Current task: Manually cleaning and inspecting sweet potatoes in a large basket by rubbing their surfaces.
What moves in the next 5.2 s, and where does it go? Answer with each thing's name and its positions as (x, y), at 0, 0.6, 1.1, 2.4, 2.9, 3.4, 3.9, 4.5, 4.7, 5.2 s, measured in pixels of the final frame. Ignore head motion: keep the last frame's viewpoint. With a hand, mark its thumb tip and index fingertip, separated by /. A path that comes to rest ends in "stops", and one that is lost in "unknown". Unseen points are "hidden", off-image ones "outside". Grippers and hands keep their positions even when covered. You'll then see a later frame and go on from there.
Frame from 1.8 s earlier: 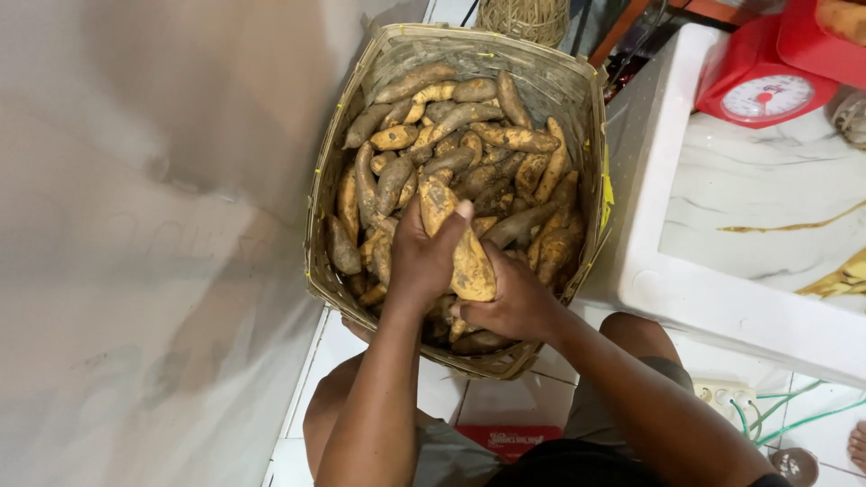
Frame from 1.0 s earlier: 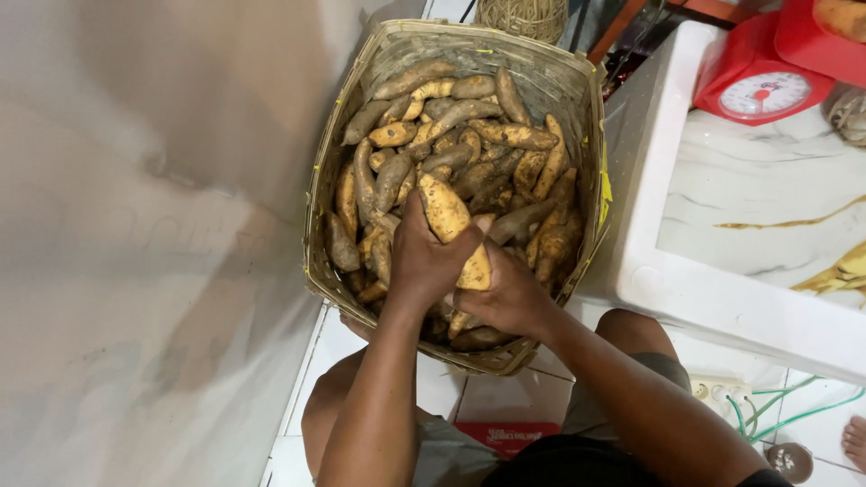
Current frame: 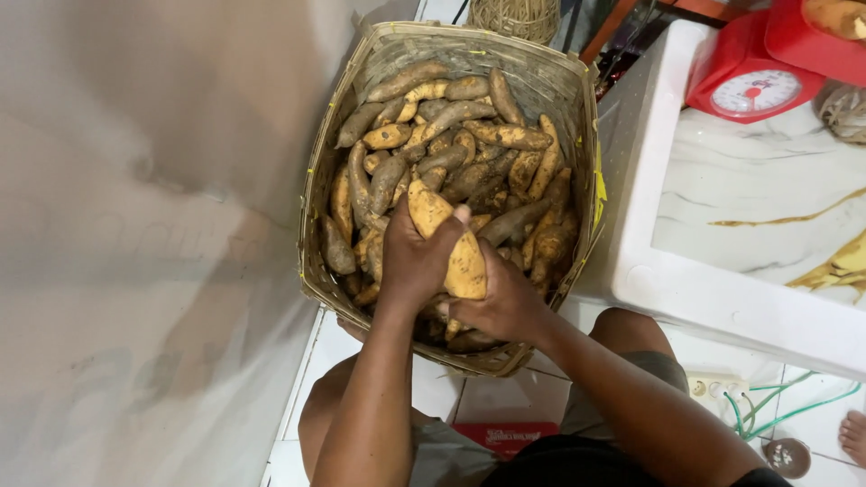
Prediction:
left hand: (467, 219)/(446, 216) (427, 185)/(444, 193) (417, 197)/(444, 216) (474, 234)/(422, 195) (481, 235)/(430, 191) (429, 192)/(449, 199) (446, 197)/(449, 205) (483, 232)/(429, 185) (439, 193)/(454, 202) (447, 196)/(417, 196)
right hand: (443, 311)/(445, 260) (439, 320)/(433, 271) (450, 324)/(451, 275) (455, 299)/(448, 258) (446, 302)/(446, 258) (443, 312)/(438, 255) (447, 320)/(445, 292) (451, 296)/(462, 262) (442, 323)/(443, 290) (449, 327)/(441, 289)

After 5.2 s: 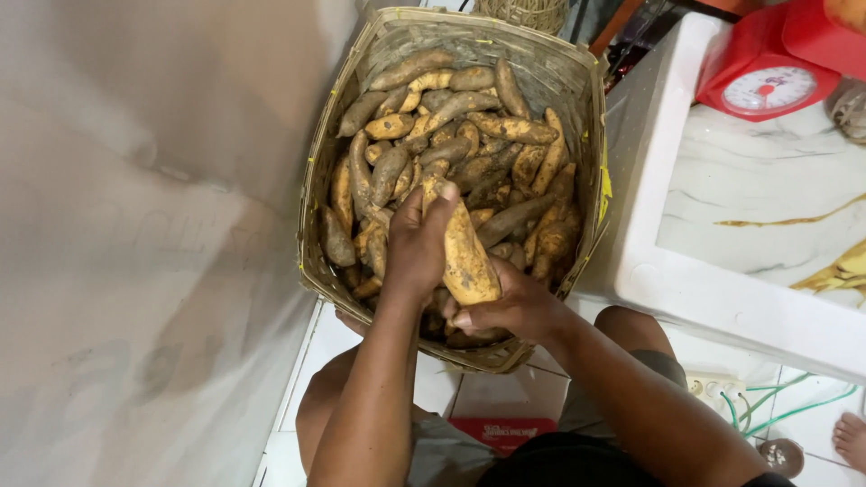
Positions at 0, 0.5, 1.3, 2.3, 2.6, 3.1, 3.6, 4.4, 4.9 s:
large yellow-orange sweet potato: (460, 243) (461, 255) (453, 239) (455, 223) (462, 207) (455, 206) (443, 238) (458, 254) (474, 250)
left hand: (453, 191)/(421, 190) (439, 186)/(457, 216) (451, 193)/(448, 185) (334, 181)/(404, 151) (326, 191)/(401, 154) (331, 206)/(412, 152) (345, 204)/(401, 148) (303, 207)/(378, 141) (294, 202)/(369, 139)
right hand: (451, 324)/(443, 285) (455, 335)/(444, 278) (446, 313)/(454, 258) (463, 275)/(470, 228) (470, 259)/(478, 214) (473, 259)/(490, 216) (470, 273)/(470, 221) (496, 291)/(490, 242) (501, 294)/(503, 238)

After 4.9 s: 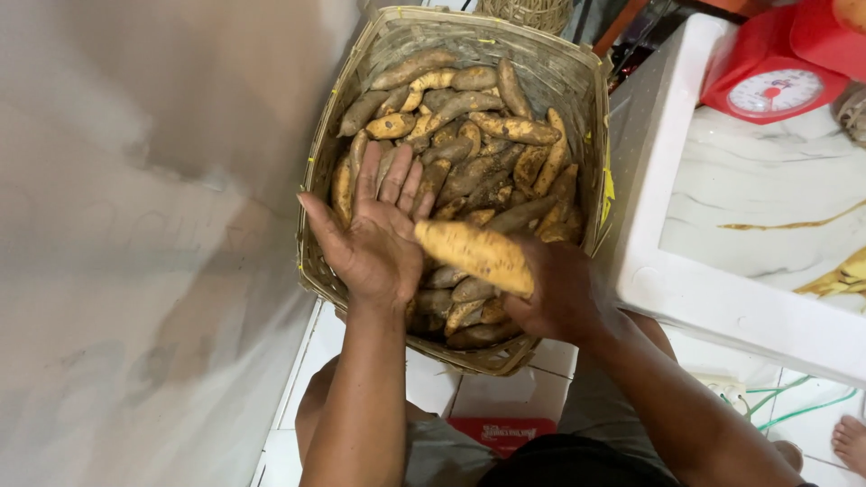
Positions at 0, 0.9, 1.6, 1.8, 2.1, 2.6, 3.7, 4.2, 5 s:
large yellow-orange sweet potato: (476, 253) (459, 241) (456, 231) (455, 235) (457, 226) (457, 232) (456, 258) (455, 246) (456, 217)
left hand: (294, 204)/(371, 140) (416, 183)/(452, 198) (485, 214)/(459, 206) (438, 173)/(441, 183) (488, 226)/(456, 198) (482, 216)/(458, 197) (422, 178)/(461, 213) (422, 181)/(457, 203) (492, 240)/(447, 192)
right hand: (503, 298)/(505, 241) (451, 308)/(445, 268) (454, 287)/(468, 244) (448, 320)/(444, 277) (435, 304)/(449, 266) (438, 305)/(449, 260) (446, 326)/(445, 293) (443, 317)/(450, 270) (443, 285)/(447, 262)

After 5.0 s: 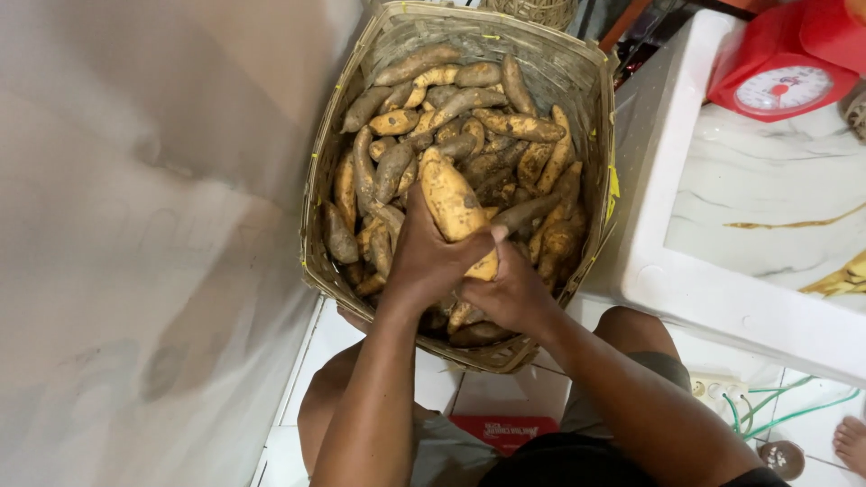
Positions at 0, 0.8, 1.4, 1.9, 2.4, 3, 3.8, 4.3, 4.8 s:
large yellow-orange sweet potato: (459, 214) (461, 240) (454, 235) (455, 239) (462, 233) (458, 227) stops
left hand: (495, 237)/(450, 189) (458, 197)/(458, 210) (477, 209)/(423, 188) (468, 193)/(454, 201) (493, 209)/(466, 200) (488, 214)/(454, 194) (434, 179)/(458, 198) (499, 216)/(430, 172) (501, 225)/(442, 188)
right hand: (446, 282)/(450, 259) (447, 299)/(469, 260) (445, 300)/(466, 257) (441, 315)/(457, 255) (434, 305)/(450, 255) (440, 286)/(467, 251) (443, 278)/(457, 246) (446, 283)/(456, 238) (439, 289)/(462, 253)

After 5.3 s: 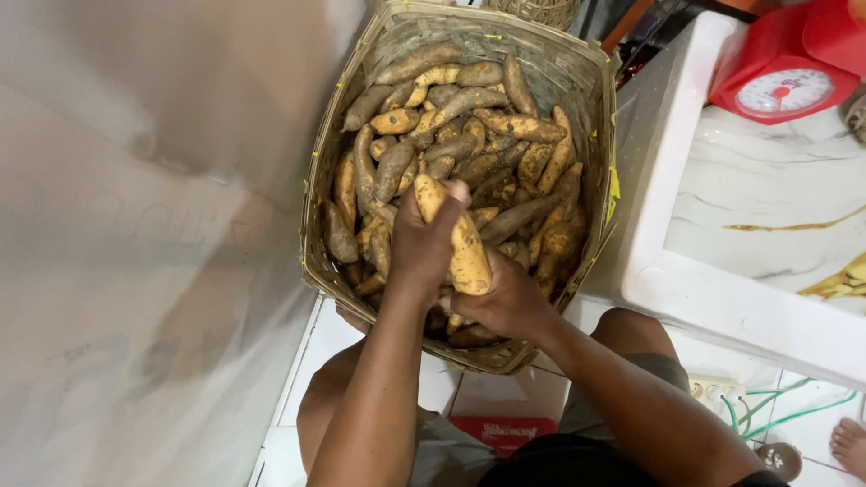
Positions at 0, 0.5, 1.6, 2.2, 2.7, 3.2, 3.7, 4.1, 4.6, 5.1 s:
large yellow-orange sweet potato: (456, 235) (456, 249) (458, 247) (464, 221) (472, 233) (459, 250) (462, 247) (462, 228) (464, 221) (465, 220)
left hand: (460, 189)/(455, 194) (416, 178)/(462, 208) (421, 181)/(457, 199) (477, 197)/(455, 176) (468, 189)/(469, 180) (439, 182)/(445, 235) (458, 191)/(460, 214) (487, 210)/(454, 204) (494, 236)/(451, 200) (498, 227)/(441, 177)
right hand: (444, 307)/(451, 267) (445, 311)/(453, 267) (443, 321)/(445, 273) (454, 301)/(458, 258) (451, 300)/(461, 262) (447, 320)/(455, 276) (449, 320)/(450, 270) (450, 299)/(455, 251) (439, 283)/(455, 245) (443, 283)/(458, 239)

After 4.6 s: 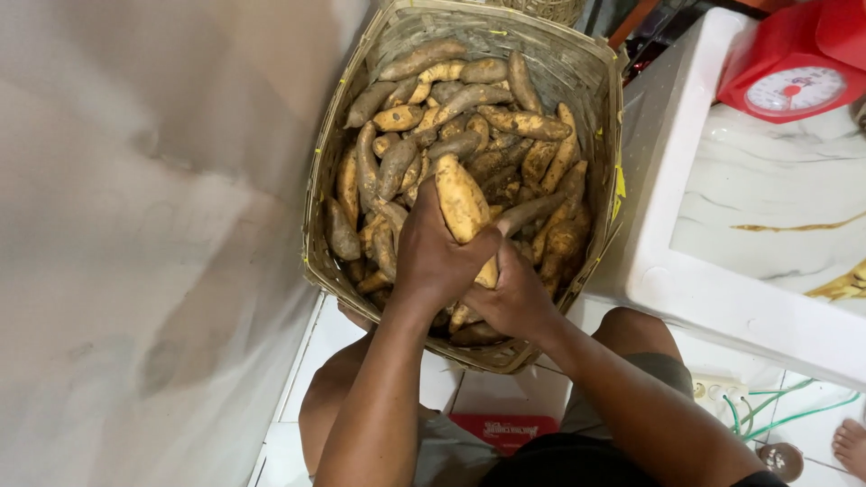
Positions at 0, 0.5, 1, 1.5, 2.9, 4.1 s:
large yellow-orange sweet potato: (468, 219) (470, 217) (468, 222) (468, 230) (459, 229) (474, 238)
left hand: (499, 235)/(455, 198) (503, 225)/(445, 174) (476, 196)/(461, 182) (469, 194)/(457, 175) (483, 201)/(448, 195) (449, 183)/(467, 213)
right hand: (442, 281)/(459, 243) (447, 281)/(462, 237) (450, 295)/(453, 260) (450, 300)/(457, 258) (445, 295)/(470, 250) (450, 291)/(475, 252)

